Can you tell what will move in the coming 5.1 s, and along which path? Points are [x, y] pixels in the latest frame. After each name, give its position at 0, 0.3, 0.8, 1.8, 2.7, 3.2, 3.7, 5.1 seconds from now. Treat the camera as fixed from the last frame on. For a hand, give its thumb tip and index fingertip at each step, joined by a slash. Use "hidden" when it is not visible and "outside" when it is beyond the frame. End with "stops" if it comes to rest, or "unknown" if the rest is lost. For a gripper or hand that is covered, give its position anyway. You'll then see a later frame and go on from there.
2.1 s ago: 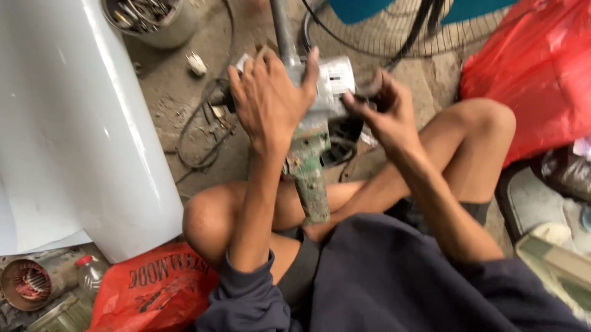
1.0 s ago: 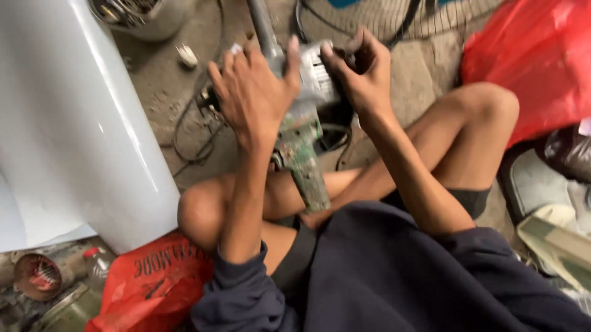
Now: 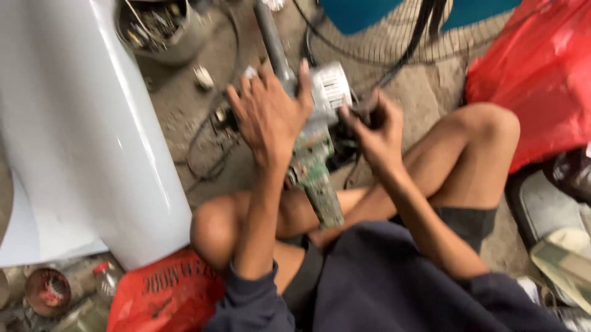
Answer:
small gray piece of sandpaper: [355, 113] [345, 106] [334, 89] [340, 105] [346, 103] [344, 97] [360, 106] [365, 93]
left hand: [306, 67]/[269, 75] [303, 63]/[268, 76] [301, 70]/[266, 82] [299, 69]/[275, 89] [301, 71]/[276, 92] [303, 73]/[271, 85] [301, 72]/[274, 91] [298, 75]/[267, 90]
right hand: [343, 112]/[359, 118] [334, 105]/[356, 113] [324, 90]/[344, 94] [329, 110]/[351, 113] [334, 106]/[355, 106] [335, 96]/[356, 62] [344, 107]/[367, 81] [356, 94]/[364, 96]

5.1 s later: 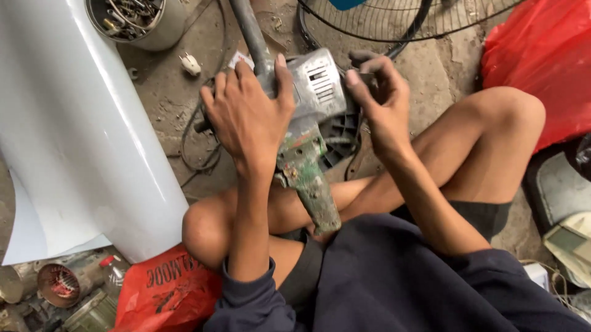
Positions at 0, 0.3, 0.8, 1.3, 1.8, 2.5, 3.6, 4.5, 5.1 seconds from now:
small gray piece of sandpaper: [360, 77] [384, 82] [376, 118] [367, 118] [371, 115] [382, 169] [385, 97] [344, 89] [337, 87]
left hand: [283, 60]/[251, 77] [280, 63]/[255, 82] [279, 63]/[254, 80] [279, 65]/[257, 85] [282, 64]/[257, 86] [286, 62]/[255, 82] [342, 101]/[338, 59] [338, 117]/[297, 45] [331, 112]/[295, 43]
right hand: [350, 80]/[359, 81] [382, 75]/[397, 73] [373, 119]/[382, 111] [363, 118]/[380, 106] [362, 110]/[367, 101] [389, 173]/[376, 152] [369, 103]/[378, 86] [333, 98]/[361, 89] [326, 94]/[347, 88]

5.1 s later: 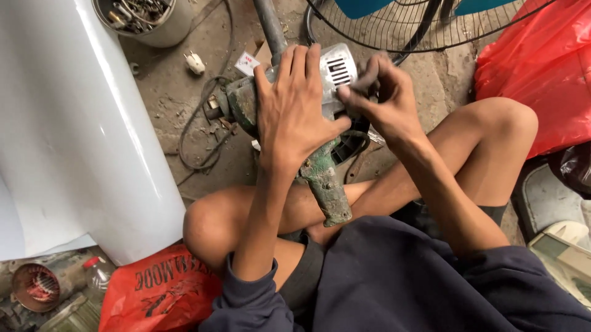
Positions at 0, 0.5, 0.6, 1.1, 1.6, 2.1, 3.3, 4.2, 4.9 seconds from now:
small gray piece of sandpaper: [353, 91] [357, 91] [351, 74] [356, 101] [341, 71] [348, 87] [344, 72] stops
right hand: [341, 97]/[363, 92] [345, 94]/[366, 100] [341, 72]/[366, 80] [342, 107]/[362, 108] [326, 76]/[356, 81] [333, 98]/[340, 43] [327, 81]/[338, 42] [327, 76]/[344, 37] [331, 80]/[347, 32]

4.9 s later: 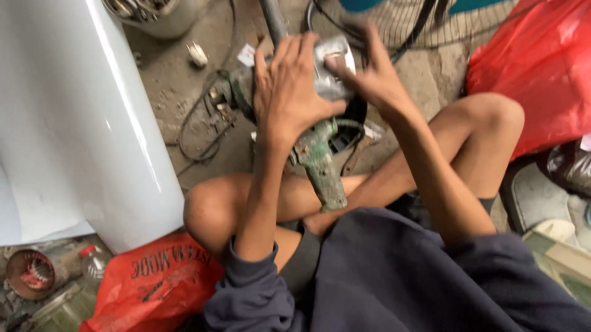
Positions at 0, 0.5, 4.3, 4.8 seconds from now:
left hand: [341, 102]/[314, 39] [340, 105]/[312, 44] [338, 111]/[293, 46] [344, 113]/[295, 49]
right hand: [326, 68]/[342, 22] [351, 44]/[340, 24] unknown

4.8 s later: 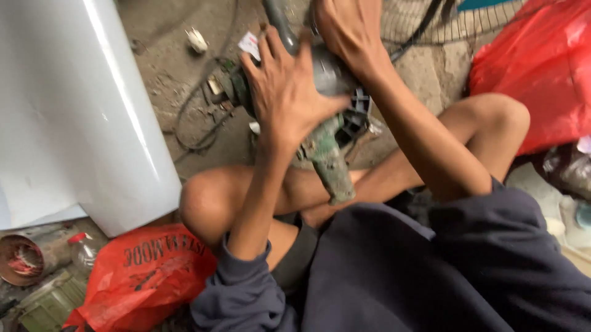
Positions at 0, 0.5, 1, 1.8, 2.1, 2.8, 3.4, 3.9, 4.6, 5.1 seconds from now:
left hand: [348, 100]/[299, 28] [337, 94]/[297, 25] [341, 102]/[307, 41] [345, 97]/[296, 33] [349, 94]/[298, 36] [341, 99]/[302, 35] [347, 94]/[296, 38] [346, 94]/[297, 23] stops

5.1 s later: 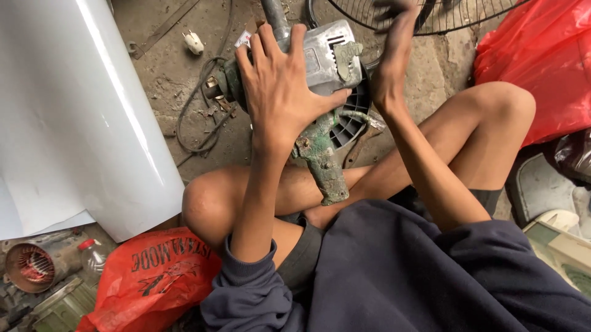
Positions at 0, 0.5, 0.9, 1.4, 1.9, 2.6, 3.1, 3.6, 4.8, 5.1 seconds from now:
small gray piece of sandpaper: [346, 59] [344, 62] [415, 25] [391, 71] [375, 72] [335, 88] [358, 69] [405, 54] [362, 78] [362, 75]
left hand: [344, 92]/[294, 27] [342, 95]/[295, 30] [341, 96]/[292, 32] [344, 97]/[296, 30] [342, 100]/[298, 34] [342, 102]/[301, 34] [341, 106]/[301, 36] [343, 109]/[310, 41] [344, 97]/[319, 28] [341, 100]/[317, 30]
right hand: [395, 27]/outside [347, 50]/[361, 49] [409, 13]/[415, 2] [392, 68]/[399, 56] [377, 70]/[387, 56] [343, 77]/[357, 69] [360, 68]/[375, 66] [397, 49]/[411, 41] [351, 69]/[370, 76] [351, 70]/[371, 77]

